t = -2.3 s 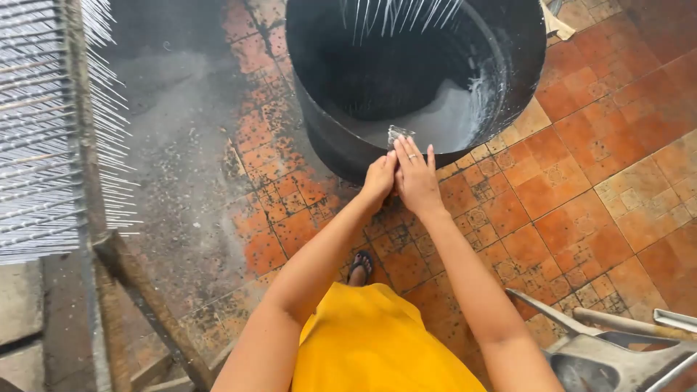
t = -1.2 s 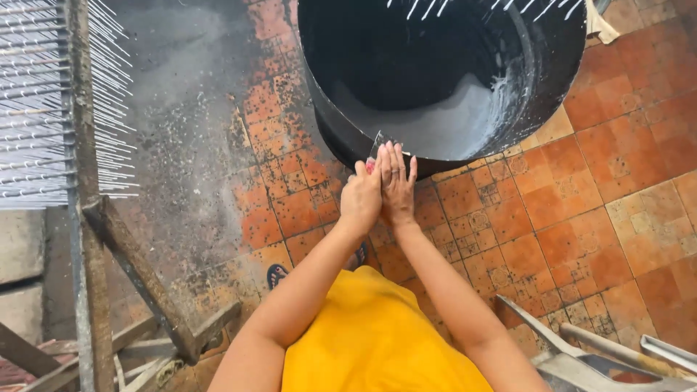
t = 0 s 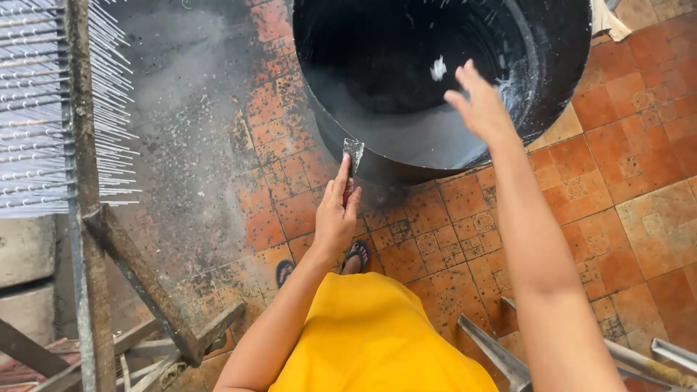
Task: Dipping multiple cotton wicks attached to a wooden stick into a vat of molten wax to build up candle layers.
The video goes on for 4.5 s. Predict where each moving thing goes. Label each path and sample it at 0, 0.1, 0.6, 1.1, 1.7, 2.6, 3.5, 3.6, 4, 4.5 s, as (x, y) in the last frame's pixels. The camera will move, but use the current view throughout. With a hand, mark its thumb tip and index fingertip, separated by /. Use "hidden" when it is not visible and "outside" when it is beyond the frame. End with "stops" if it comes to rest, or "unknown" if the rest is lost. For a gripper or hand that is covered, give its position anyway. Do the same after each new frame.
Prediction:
red-handled metal scraper: (350, 169) (351, 163) (408, 170) (685, 294) outside outside outside outside outside outside
white wax scrap: (438, 69) (431, 35) hidden hidden hidden hidden hidden hidden hidden hidden
left hand: (358, 190)/(345, 157) (359, 186)/(345, 152) (417, 181)/(410, 159) (685, 294)/(681, 300) outside outside outside outside outside outside
right hand: (449, 95)/(460, 69) (468, 70)/(465, 57) (447, 217)/(443, 211) (642, 384)/(628, 381) outside outside outside outside outside outside

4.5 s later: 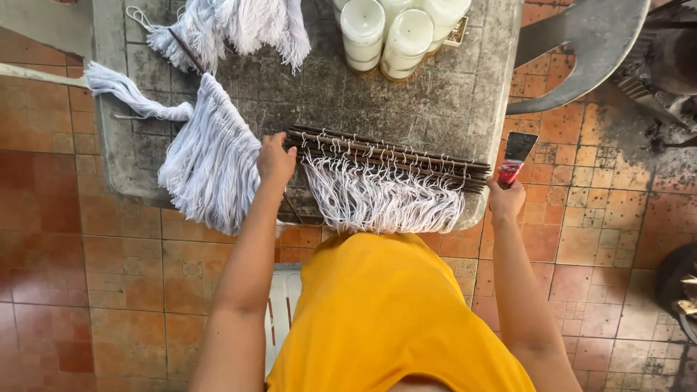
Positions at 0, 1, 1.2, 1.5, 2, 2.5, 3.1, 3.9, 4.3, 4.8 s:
red-handled metal scraper: (510, 170) (515, 166) (514, 164) (519, 172) (508, 175) (514, 179) (506, 226) (507, 182) (515, 163) (513, 165)
wooden stick with cotton wicks: hidden hidden hidden hidden hidden hidden (381, 203) (388, 170) (393, 153) (392, 154)
left hand: (293, 149)/(284, 138) (297, 134)/(293, 135) (295, 132)/(295, 133) (291, 133)/(291, 135) (295, 144)/(285, 137) (293, 139)/(278, 135) (283, 180)/(281, 179) (289, 147)/(282, 143) (294, 138)/(288, 134) (292, 137)/(290, 133)
right hand: (485, 179)/(493, 176) (487, 167)/(494, 168) (487, 166)/(493, 167) (490, 169)/(495, 171) (483, 176)/(488, 177) (487, 175)/(491, 177) (483, 221)/(485, 224) (486, 182)/(490, 182) (494, 165)/(499, 164) (491, 167)/(496, 167)

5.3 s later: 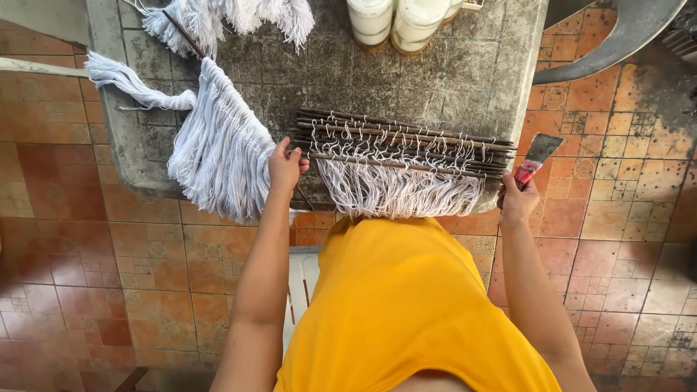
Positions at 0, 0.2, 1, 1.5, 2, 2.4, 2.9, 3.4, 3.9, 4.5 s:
red-handled metal scraper: (528, 170) (524, 167) (526, 172) (524, 164) (530, 166) (542, 199) (598, 307) outside outside outside
wooden stick with cotton wicks: (403, 166) (401, 163) (403, 166) (399, 160) (403, 158) (402, 172) (449, 245) (655, 380) outside outside
wooden stick with cotton wicks: hidden hidden hidden hidden hidden (401, 175) (448, 250) (651, 386) outside outside
left hand: (295, 151)/(285, 142) (297, 147)/(291, 141) (294, 148)/(291, 141) (296, 142)/(293, 135) (295, 137)/(296, 134) (293, 144)/(285, 148) (343, 224)/(332, 225) (614, 348)/(598, 341) outside outside
right hand: (506, 175)/(512, 174) (503, 171)/(509, 170) (503, 174)/(509, 174) (502, 168)/(509, 168) (507, 169)/(513, 167) (524, 193)/(522, 197) (575, 293)/(570, 296) outside outside outside

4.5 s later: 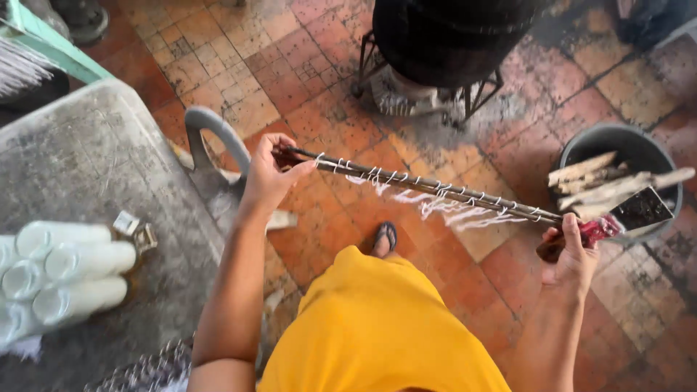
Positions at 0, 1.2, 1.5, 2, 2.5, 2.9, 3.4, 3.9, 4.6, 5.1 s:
red-handled metal scraper: (602, 226) outside outside outside outside (445, 3) (352, 30) outside outside outside
wooden stick with cotton wicks: (425, 184) outside outside outside outside outside outside outside outside outside
wooden stick with cotton wicks: (425, 191) outside outside outside outside stops
left hand: (311, 162)/(292, 148) outside outside outside outside outside outside outside outside outside
right hand: (569, 214)/(574, 226) outside outside outside outside outside/(435, 2) (345, 20)/(342, 27) outside outside outside

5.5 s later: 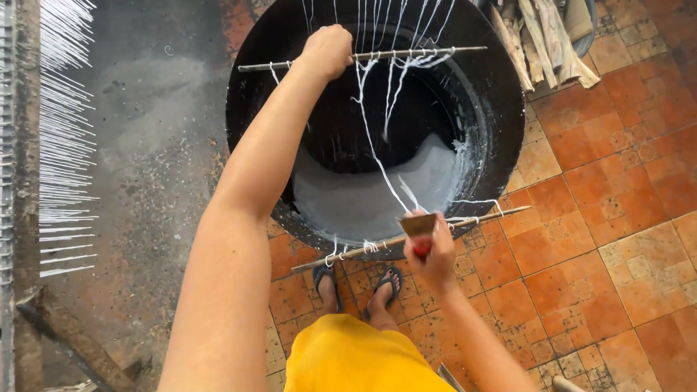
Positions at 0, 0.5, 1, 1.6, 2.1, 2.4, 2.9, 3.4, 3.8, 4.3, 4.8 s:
red-handled metal scraper: (420, 236) (409, 187) (411, 139) (381, 108) (380, 120) (383, 113) (384, 116) (386, 117) (398, 106) (403, 43) (414, 72)
wooden stick with cotton wicks: (363, 57) (373, 8) (360, 61) (363, 118) (366, 134) (366, 127) (368, 130) (365, 131) (369, 127) (366, 66) (361, 88)
left hand: (350, 60)/(342, 58) (353, 12)/(348, 5) (346, 63)/(344, 63) (350, 118)/(346, 113) (353, 135)/(350, 135) (356, 128)/(355, 127) (358, 132)/(357, 131) (356, 133)/(353, 132) (357, 129)/(355, 127) (349, 76)/(348, 66) (344, 104)/(343, 94)
right hand: (409, 238)/(414, 216) (428, 194)/(430, 192) (438, 120)/(421, 109) (390, 117)/(389, 114) (386, 132)/(387, 125) (389, 125)/(391, 117) (390, 127)/(391, 119) (393, 128)/(394, 123) (406, 119)/(408, 112) (404, 66)/(409, 46) (417, 104)/(421, 80)

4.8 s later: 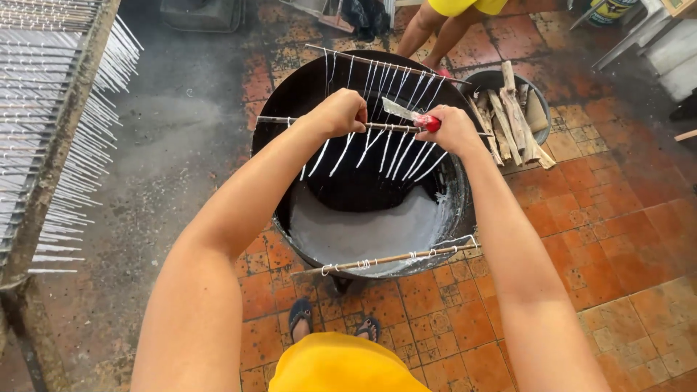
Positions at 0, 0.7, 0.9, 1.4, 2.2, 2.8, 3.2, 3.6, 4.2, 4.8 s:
red-handled metal scraper: (417, 118) (421, 135) (424, 137) (430, 141) (432, 141) (455, 137) (478, 152) (502, 159) (505, 146) (498, 164)
wooden stick with cotton wicks: (376, 125) (380, 141) (380, 143) (387, 148) (377, 147) (384, 138) (393, 137) (394, 134) (393, 140) (396, 132)
left hand: (363, 132)/(364, 125) (354, 137)/(354, 126) (330, 133)/(327, 128) (350, 149)/(349, 143) (306, 146)/(310, 141) (293, 142)/(297, 140) stops
right hand: (418, 141)/(422, 124) (422, 155)/(424, 142) (424, 154)/(427, 148) (429, 158)/(431, 154) (432, 160)/(435, 148) (452, 150)/(457, 139) (464, 154)/(479, 155) (488, 163)/(485, 158) (495, 151)/(492, 146) (493, 172)/(483, 169)

